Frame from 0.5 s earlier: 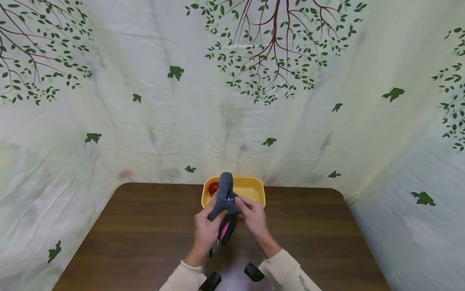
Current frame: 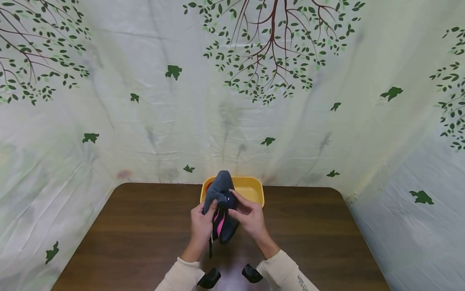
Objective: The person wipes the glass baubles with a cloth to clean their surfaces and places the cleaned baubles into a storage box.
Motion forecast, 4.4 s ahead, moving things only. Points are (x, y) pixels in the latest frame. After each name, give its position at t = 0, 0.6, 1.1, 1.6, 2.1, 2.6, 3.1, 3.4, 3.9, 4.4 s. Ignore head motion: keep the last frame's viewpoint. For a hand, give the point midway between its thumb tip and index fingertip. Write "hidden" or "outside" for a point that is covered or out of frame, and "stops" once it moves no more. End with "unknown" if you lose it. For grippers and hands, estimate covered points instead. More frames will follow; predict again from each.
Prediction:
dark gray cloth: (221, 204) (223, 205) (221, 207) (225, 207) (219, 205) (201, 204) (190, 209) (189, 212) (187, 220) (185, 229)
blue glass bauble: (230, 201) (232, 199) (232, 200) (233, 202) (232, 208) (240, 201) (248, 198) (249, 198) (247, 201) (246, 203)
left hand: (212, 200) (218, 200) (211, 200) (220, 204) (211, 202) (194, 199) (183, 206) (184, 213) (186, 225) (193, 234)
right hand: (224, 199) (226, 199) (222, 204) (225, 203) (225, 201) (237, 195) (245, 193) (245, 193) (239, 197) (237, 199)

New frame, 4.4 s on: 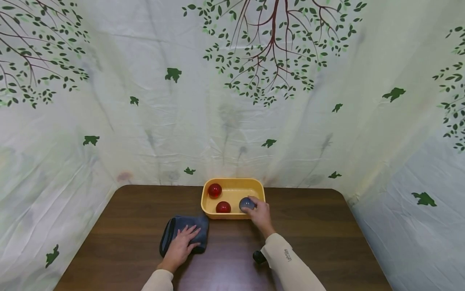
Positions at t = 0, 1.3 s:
blue glass bauble: (247, 205) (228, 193)

